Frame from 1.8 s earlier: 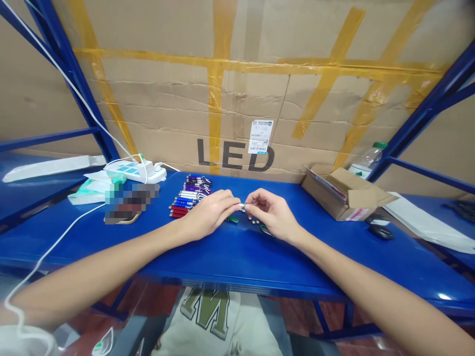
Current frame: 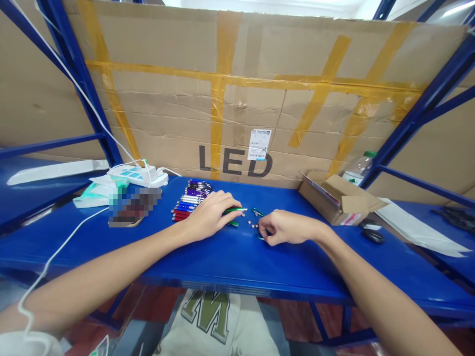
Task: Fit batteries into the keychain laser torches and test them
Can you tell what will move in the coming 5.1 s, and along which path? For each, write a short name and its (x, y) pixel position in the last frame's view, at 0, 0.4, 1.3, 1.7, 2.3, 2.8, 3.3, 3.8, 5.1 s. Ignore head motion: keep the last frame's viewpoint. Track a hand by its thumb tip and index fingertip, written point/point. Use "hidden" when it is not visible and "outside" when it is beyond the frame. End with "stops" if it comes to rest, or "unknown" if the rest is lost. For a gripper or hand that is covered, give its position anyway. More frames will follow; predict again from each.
green carabiner clip: (263, 235) (260, 207) (249, 209) (249, 209) (249, 208) (247, 206) (247, 205) (248, 202) (256, 205)
right hand: (270, 241)/(269, 242) (261, 211)/(264, 212) (249, 217)/(247, 210) (250, 215)/(245, 213) (249, 211)/(245, 212) (247, 211)/(245, 216) (249, 210)/(245, 211) (253, 203)/(248, 205) (259, 199)/(263, 209)

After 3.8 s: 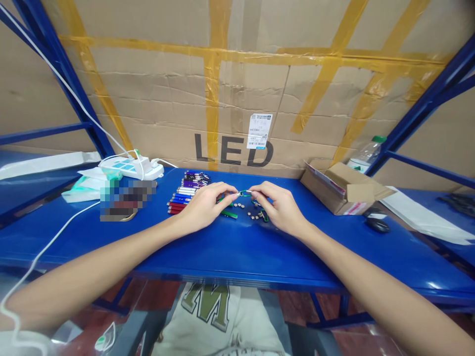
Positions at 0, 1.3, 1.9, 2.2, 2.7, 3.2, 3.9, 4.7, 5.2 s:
green keychain laser torch: (229, 196) (234, 201) (235, 211) (237, 223) (236, 230) stops
green carabiner clip: (247, 193) (255, 196) (256, 209) (255, 225) (256, 234) stops
green keychain laser torch: (230, 214) (230, 214) hidden hidden hidden hidden (232, 214) (227, 203) (227, 205)
silver torch end cap: hidden (245, 199) (245, 209) (245, 223) (245, 232) stops
left hand: (237, 195)/(239, 195) (237, 205)/(241, 200) (237, 214)/(241, 211) (235, 226)/(239, 224) (233, 233)/(234, 232) (229, 234)/(233, 232) (231, 211)/(233, 212) (236, 208)/(237, 205) (237, 210)/(238, 207)
right hand: (253, 194)/(247, 195) (259, 189)/(263, 200) (254, 194)/(273, 207) (246, 211)/(269, 216) (253, 199)/(269, 210) (259, 207)/(269, 211) (263, 209)/(260, 210) (251, 215)/(250, 215) (251, 220)/(250, 217)

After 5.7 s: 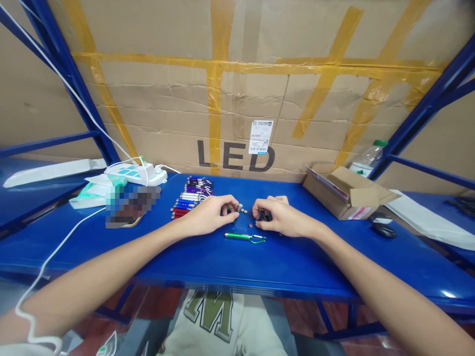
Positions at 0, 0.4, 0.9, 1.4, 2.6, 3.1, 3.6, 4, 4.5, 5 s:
left hand: (239, 215)/(239, 211) (239, 216)/(241, 212) (239, 215)/(240, 212) (239, 214)/(240, 211) (241, 217)/(242, 213) (243, 221)/(246, 217) (244, 223)/(247, 219) (243, 221)/(247, 218) (243, 219)/(246, 214) (240, 214)/(246, 210)
right hand: (258, 224)/(258, 220) (259, 225)/(258, 223) (261, 227)/(260, 222) (264, 225)/(259, 222) (261, 226)/(254, 220) (253, 213)/(250, 204) (250, 217)/(247, 206) (250, 216)/(247, 206) (250, 215)/(248, 207) (256, 210)/(250, 206)

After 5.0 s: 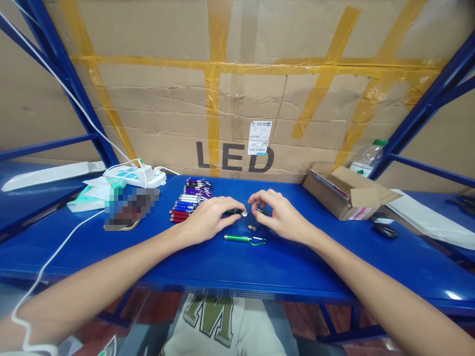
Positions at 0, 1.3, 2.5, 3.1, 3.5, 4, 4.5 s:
right hand: (255, 212)/(249, 207) (250, 219)/(251, 217) (252, 219)/(249, 217) (253, 216)/(250, 213) (250, 216)/(248, 214) stops

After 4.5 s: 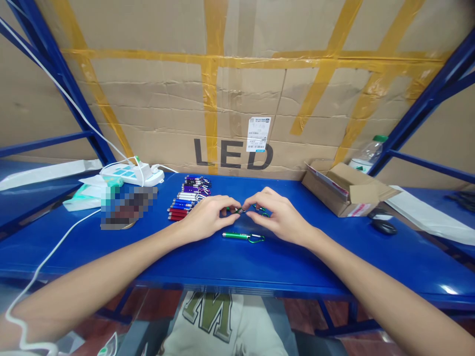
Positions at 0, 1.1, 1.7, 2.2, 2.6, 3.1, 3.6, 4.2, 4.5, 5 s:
green keychain laser torch: (232, 210) (233, 209) (233, 210) (232, 207) (228, 201) (227, 202) (230, 205) (235, 211) stops
left hand: (239, 215)/(243, 209) (239, 213)/(241, 211) (238, 213)/(240, 210) (237, 210)/(239, 207) (233, 203)/(235, 200) (234, 206)/(236, 202) (235, 209)/(237, 204) (240, 215)/(241, 212) stops
right hand: (249, 212)/(244, 210) (251, 209)/(246, 209) (255, 203)/(249, 206) (260, 215)/(256, 217) (260, 212)/(259, 215) (258, 218)/(253, 218) (255, 203)/(249, 201) (249, 207)/(244, 202) stops

